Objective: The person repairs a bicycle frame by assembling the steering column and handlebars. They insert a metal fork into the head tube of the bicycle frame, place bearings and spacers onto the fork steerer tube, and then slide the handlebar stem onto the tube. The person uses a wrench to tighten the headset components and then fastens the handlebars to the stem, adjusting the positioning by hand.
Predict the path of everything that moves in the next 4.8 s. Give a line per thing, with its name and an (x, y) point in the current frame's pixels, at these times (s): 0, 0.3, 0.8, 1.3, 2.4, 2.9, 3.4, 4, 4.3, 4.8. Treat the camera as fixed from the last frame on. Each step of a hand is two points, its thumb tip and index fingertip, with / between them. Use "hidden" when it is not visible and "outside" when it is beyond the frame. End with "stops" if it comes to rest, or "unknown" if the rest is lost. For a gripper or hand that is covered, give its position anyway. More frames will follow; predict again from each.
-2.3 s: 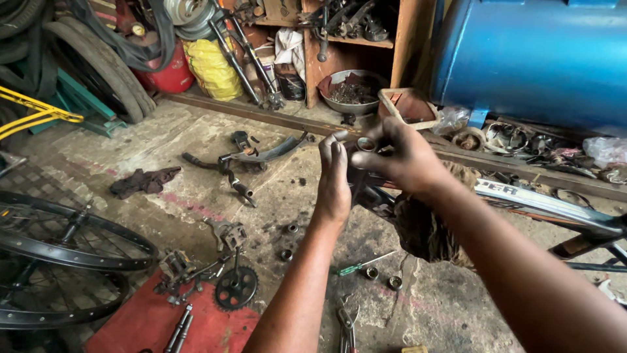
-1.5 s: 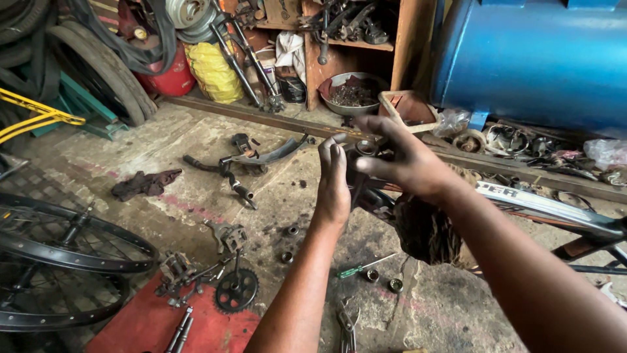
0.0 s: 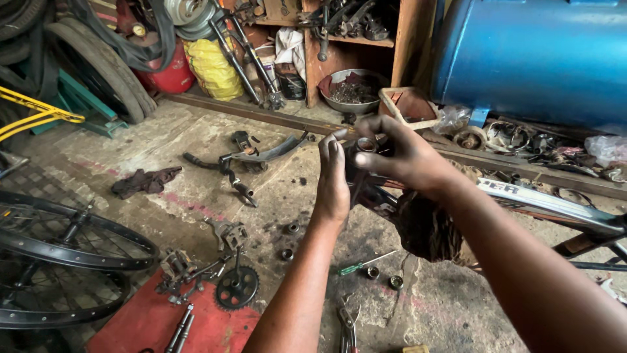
left hand: (333, 146)/(346, 131) (335, 146)/(347, 132) (338, 146)/(347, 133) (339, 145)/(344, 131) (346, 147)/(348, 131) (362, 155)/(340, 132) (350, 147)/(338, 130) (358, 153)/(342, 134) stops
right hand: (359, 163)/(364, 133) (359, 162)/(366, 133) (355, 163)/(362, 140) (360, 166)/(370, 137) (361, 164)/(371, 144) (384, 162)/(376, 145) (391, 152)/(376, 118) (390, 142)/(378, 118) (388, 144)/(375, 120) (387, 149)/(373, 119)

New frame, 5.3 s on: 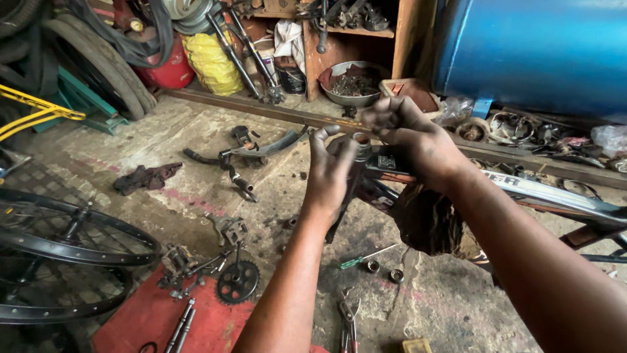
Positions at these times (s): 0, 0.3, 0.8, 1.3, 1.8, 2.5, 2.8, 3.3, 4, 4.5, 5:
left hand: (353, 144)/(339, 130) (350, 143)/(336, 129) (360, 149)/(341, 129) (355, 143)/(355, 135) (337, 138)/(339, 121) (343, 136)/(340, 122) (342, 141)/(342, 121) (351, 142)/(343, 124) (354, 147)/(345, 129) (346, 149)/(347, 130) (354, 167)/(347, 147)
right hand: (386, 136)/(375, 109) (384, 135)/(376, 109) (388, 137)/(376, 111) (383, 135)/(376, 109) (359, 155)/(359, 128) (387, 126)/(379, 111) (373, 150)/(368, 115) (383, 130)/(381, 112) (383, 137)/(378, 115) (377, 145)/(378, 114) (369, 145)/(377, 119)

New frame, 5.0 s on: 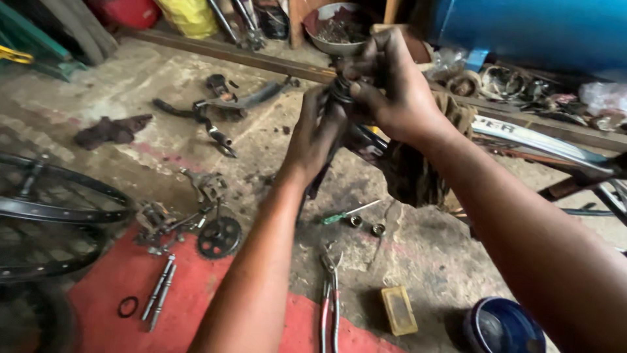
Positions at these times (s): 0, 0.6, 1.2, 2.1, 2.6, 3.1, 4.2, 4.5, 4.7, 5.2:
black threaded headset ring: (342, 88) (352, 75) hidden hidden hidden (347, 71) (347, 71) (352, 64) (353, 63) (358, 66)
black bicycle frame: (490, 137) (490, 127) (533, 134) (532, 146) (532, 151) (461, 128) (445, 120) (448, 133) (445, 132) (437, 133)
black bicycle fork: (315, 184) (324, 159) (309, 179) (309, 179) (309, 179) hidden (309, 186) (332, 152) (334, 147) (338, 145)
large flat double-ended wrench: hidden hidden hidden outside outside outside (429, 86) (429, 95) (431, 96) (429, 105)
left hand: (338, 117)/(332, 95) (344, 154)/(324, 147) (426, 107)/(397, 56) unknown
right hand: (356, 90)/(366, 59) (354, 80)/(357, 60) (401, 109)/(389, 81) outside outside outside (433, 95)/(417, 75) (426, 105)/(418, 85) (427, 106)/(423, 87) (438, 113)/(424, 95)

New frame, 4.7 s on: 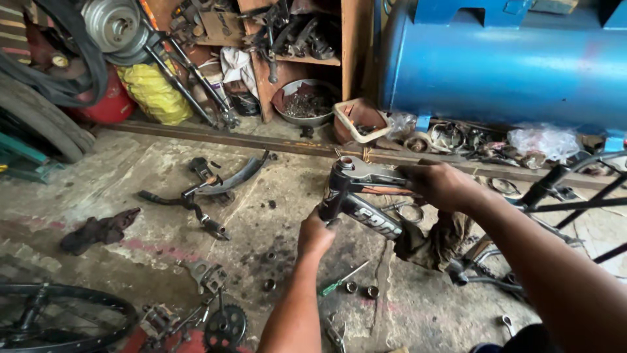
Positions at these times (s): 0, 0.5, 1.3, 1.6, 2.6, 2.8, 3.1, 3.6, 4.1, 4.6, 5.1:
black threaded headset ring: (344, 167) (348, 167) (352, 160) (352, 159) (353, 156) (354, 158) (355, 158) (357, 161) (336, 175) stops
black bicycle frame: (421, 196) (415, 199) (435, 187) (436, 189) (432, 183) (431, 184) (424, 187) (427, 196) (436, 197) (469, 198) (477, 204)
black bicycle fork: (324, 216) (328, 214) (330, 215) (331, 215) (307, 245) (308, 246) (309, 248) (310, 254) (320, 269) (319, 258) (314, 255)
large flat double-ended wrench: (407, 176) (409, 186) (410, 152) (405, 155) (402, 149) (401, 151) (403, 157) (419, 173) (456, 184) (518, 198) (553, 215)
left hand: (340, 221)/(328, 208) (340, 218)/(328, 204) (342, 215)/(332, 201) (343, 216)/(334, 203) (345, 215)/(335, 201) (346, 215)/(335, 201) (348, 214)/(334, 200) (351, 220)/(328, 207) (342, 239)/(335, 227) (353, 234)/(341, 213) (358, 231)/(344, 206)
right hand: (406, 185)/(398, 168) (416, 193)/(402, 177) (416, 161)/(401, 149) (403, 162)/(388, 152) (398, 158)/(386, 147) (390, 157)/(379, 148) (393, 163)/(384, 154) (403, 183)/(409, 168) (429, 181)/(440, 169) (470, 178)/(482, 171) (490, 184)/(503, 172)

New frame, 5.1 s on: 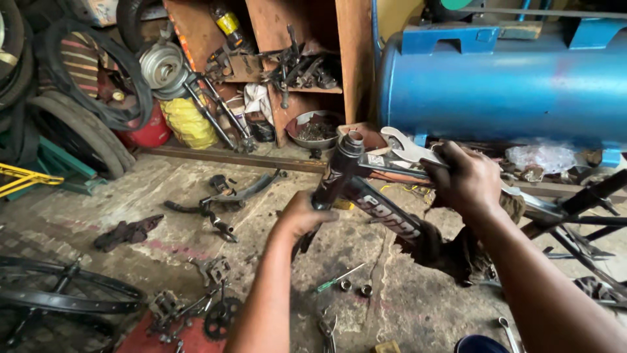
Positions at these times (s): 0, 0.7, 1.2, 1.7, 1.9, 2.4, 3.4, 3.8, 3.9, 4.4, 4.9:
black bicycle frame: (429, 182) (394, 193) (410, 187) (404, 183) (402, 179) (378, 182) (361, 217) (365, 212) (370, 214) (400, 190) (394, 191)
black bicycle fork: (306, 239) (308, 226) (304, 227) (300, 260) (299, 259) (301, 246) (295, 219) (295, 221) (297, 226) (300, 246) (300, 246)
large flat double-ended wrench: (451, 167) (400, 173) (349, 229) (385, 296) (387, 301) (394, 320) stops
handlebar with stem and black grips: (205, 208) (205, 208) (205, 208) (205, 208) (205, 208) (205, 208) (199, 198) (169, 165) (162, 147) (247, 97) (342, 118)
left hand: (338, 213)/(329, 195) (327, 225)/(315, 208) (325, 228)/(315, 209) (323, 230)/(309, 205) (323, 229)/(310, 207) (312, 226)/(304, 208) (219, 216)/(224, 225) (176, 197)/(178, 203) (161, 181)/(156, 189) (216, 61)/(206, 69) (342, 55)/(325, 30)
right hand: (429, 160)/(439, 150) (384, 175)/(395, 165) (342, 239)/(344, 235) (394, 306)/(378, 291) (398, 310)/(387, 296) (295, 157)/(303, 140) (315, 174)/(317, 176) (311, 168)/(316, 171) (310, 167)/(314, 169) (315, 137)/(321, 132) (333, 137)/(343, 129)

